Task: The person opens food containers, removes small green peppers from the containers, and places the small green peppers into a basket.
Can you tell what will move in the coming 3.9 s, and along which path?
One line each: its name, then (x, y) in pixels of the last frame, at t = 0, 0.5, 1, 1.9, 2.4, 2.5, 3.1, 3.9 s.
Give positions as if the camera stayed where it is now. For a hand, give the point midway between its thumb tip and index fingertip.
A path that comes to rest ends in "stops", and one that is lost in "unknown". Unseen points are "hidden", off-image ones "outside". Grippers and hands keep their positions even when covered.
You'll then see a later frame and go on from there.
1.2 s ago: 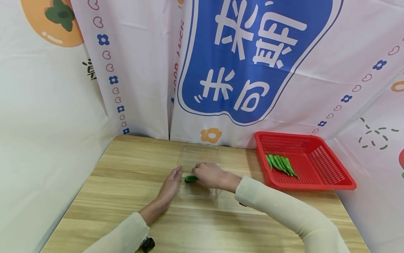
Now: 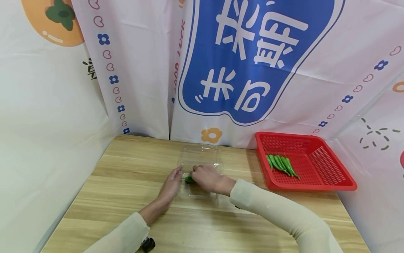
small green pepper: (196, 179) (195, 181) (195, 182) (198, 178) (202, 173) (204, 173) (214, 167) (230, 161)
right hand: (188, 178) (188, 178) (188, 181) (194, 179) (198, 176) (198, 175) (209, 169) (225, 162)

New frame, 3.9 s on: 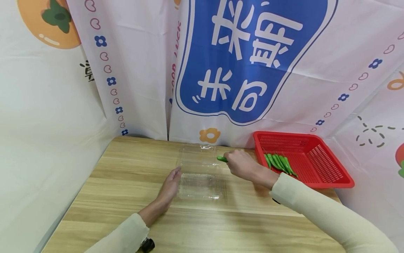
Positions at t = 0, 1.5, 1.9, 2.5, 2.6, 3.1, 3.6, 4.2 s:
small green pepper: (228, 160) (262, 150) (269, 147) (281, 145) (282, 146) (290, 145) (296, 145) (302, 144)
right hand: (224, 162) (255, 153) (262, 151) (273, 149) (275, 149) (283, 149) (289, 149) (297, 149)

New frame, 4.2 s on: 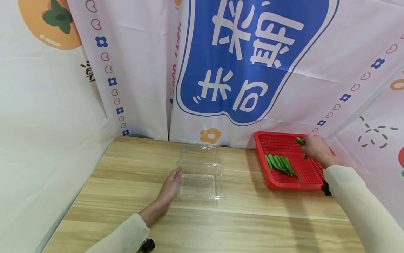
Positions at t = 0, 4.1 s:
small green pepper: (304, 145) (300, 169)

